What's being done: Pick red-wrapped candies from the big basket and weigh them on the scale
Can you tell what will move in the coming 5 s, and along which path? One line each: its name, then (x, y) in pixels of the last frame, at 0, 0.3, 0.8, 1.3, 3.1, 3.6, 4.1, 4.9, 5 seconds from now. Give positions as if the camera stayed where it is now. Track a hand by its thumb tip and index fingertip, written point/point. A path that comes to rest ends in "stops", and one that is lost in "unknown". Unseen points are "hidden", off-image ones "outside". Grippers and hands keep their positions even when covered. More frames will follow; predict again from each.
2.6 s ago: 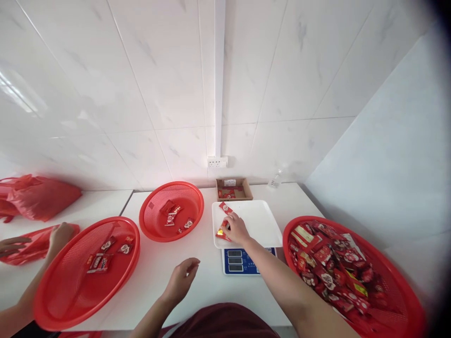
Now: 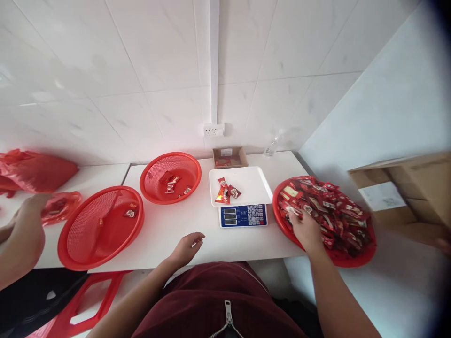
red plastic mesh basket: (171, 178) (171, 178) (171, 178) (171, 178) hidden (166, 231) (113, 223) stops
red plastic mesh basket: (101, 226) (101, 226) (101, 226) (101, 226) (101, 226) (121, 189) (170, 177) (176, 178) (176, 178)
small dark red candy with white logo: (293, 213) (235, 190) (235, 190) (235, 190) hidden hidden hidden hidden hidden
left hand: (201, 241)/(205, 239) (201, 241)/(206, 237) (207, 236)/(212, 232) (212, 235)/(216, 232) unknown
right hand: (289, 213)/(291, 211) (238, 193)/(237, 194) (249, 202)/(244, 198) (294, 228)/(295, 227) (279, 218)/(277, 215) stops

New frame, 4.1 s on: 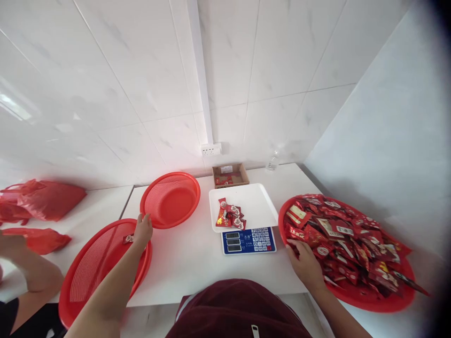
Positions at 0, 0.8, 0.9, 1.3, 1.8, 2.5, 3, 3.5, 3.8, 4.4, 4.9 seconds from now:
bunch of small red and gold candies: (230, 215) (233, 216) (234, 214) (231, 212) (195, 197) (185, 209) stops
flat red snack packet: hidden hidden hidden hidden hidden hidden hidden hidden (333, 242) (231, 206) (231, 206)
left hand: (152, 222)/(150, 214) (236, 227)/(232, 207) (242, 226)/(237, 206) (238, 215)/(237, 209) (199, 198)/(194, 192) (219, 211)/(226, 210) (188, 224)/(185, 221) (206, 225)/(205, 220) (228, 239)/(230, 232) (216, 243)/(218, 237) (230, 245)/(232, 240)
right hand: (288, 246)/(287, 242) (287, 244)/(288, 241) (287, 244)/(287, 241) (288, 244)/(287, 241) (287, 244)/(287, 241) (287, 244)/(287, 240) (302, 250)/(305, 243) (326, 256)/(322, 248) (324, 242)/(322, 236) (323, 231)/(333, 220) (355, 262)/(350, 251)

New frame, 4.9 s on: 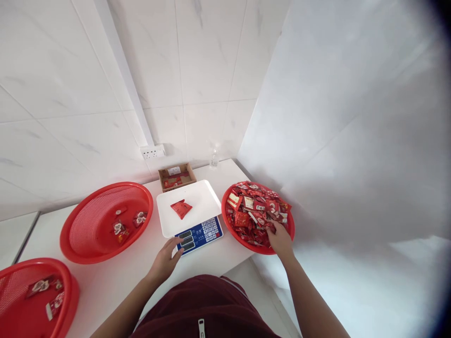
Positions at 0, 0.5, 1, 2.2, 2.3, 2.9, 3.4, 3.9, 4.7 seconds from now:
red and gold snack packet: hidden hidden (184, 215) (154, 242) (152, 251) (162, 255) (163, 260) (160, 261) (149, 273)
red snack packet with white print: hidden hidden (199, 196) (192, 215) stops
slim red and white candy: hidden hidden (210, 201) (205, 206) (192, 212) (170, 220) stops
small red and white candy: hidden hidden hidden hidden hidden hidden hidden (273, 216) (196, 208)
left hand: (180, 248)/(183, 242) (174, 258)/(179, 250) (160, 265)/(164, 256) (152, 251)/(150, 243) (150, 260)/(149, 250) (157, 257)/(160, 245) (164, 243)/(170, 245) (161, 246)/(167, 247) (149, 254)/(157, 256)

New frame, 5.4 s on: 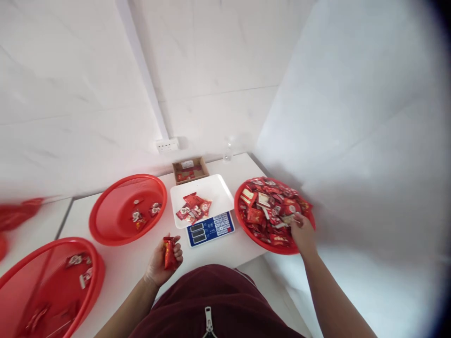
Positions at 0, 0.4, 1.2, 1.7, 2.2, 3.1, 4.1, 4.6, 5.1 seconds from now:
red and gold snack packet: (168, 252) (176, 250) (173, 254) (167, 262) (187, 250) (246, 233) (253, 237) stops
small dark red candy: hidden hidden (242, 215) (187, 214) stops
left hand: (171, 235)/(179, 238) (178, 234)/(185, 237) (174, 237)/(180, 241) (166, 243)/(173, 247) (182, 236)/(189, 241) (189, 241)/(188, 240) (185, 227)/(185, 219) (180, 264)/(182, 266) (164, 242)/(167, 246)
right hand: (290, 220)/(291, 214) (294, 229)/(294, 222) (248, 213)/(247, 210) (214, 215)/(213, 213) (218, 245)/(216, 242) (246, 225)/(243, 228) (256, 225)/(255, 227) stops

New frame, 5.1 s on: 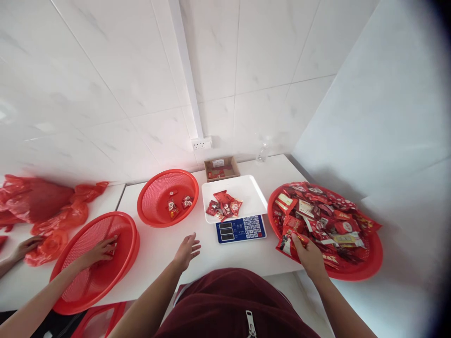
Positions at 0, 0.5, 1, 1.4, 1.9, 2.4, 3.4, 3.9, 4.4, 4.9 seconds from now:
red plastic mesh basket: (95, 262) (95, 262) (95, 262) (95, 262) (95, 262) (95, 262) (147, 194) (159, 197) (165, 205) (165, 205)
red plastic mesh basket: (168, 197) (168, 199) (172, 220) (172, 226) (171, 225) (169, 226) (80, 260) stops
left hand: (194, 232)/(196, 236) (172, 218)/(171, 221) (151, 242)/(146, 252) (147, 243)/(140, 250) (146, 239)/(133, 239) (146, 235)/(135, 236) (128, 226)/(138, 218) (179, 216)/(178, 210) (233, 227)/(230, 207) (226, 213)/(225, 212)

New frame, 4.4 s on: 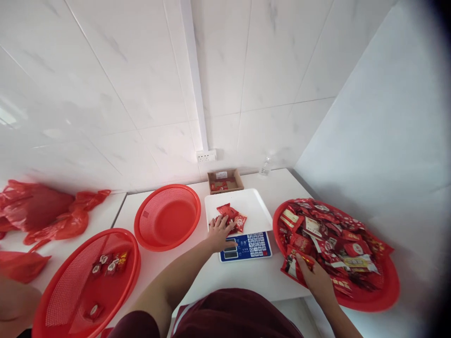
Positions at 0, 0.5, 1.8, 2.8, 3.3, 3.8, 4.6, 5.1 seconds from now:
flat red snack packet: (226, 210) (226, 210) (235, 213) (223, 220) (222, 221) (219, 238) (222, 235) hidden
red snack packet with white print: (240, 222) (240, 222) (243, 226) (233, 232) (218, 207) (220, 225) (219, 222) hidden
left hand: (238, 244)/(234, 222) (231, 229)/(229, 227) (248, 241)/(246, 220) (232, 235)/(233, 230) (219, 206)/(221, 211) (224, 225)/(220, 228) (222, 220)/(221, 224) unknown

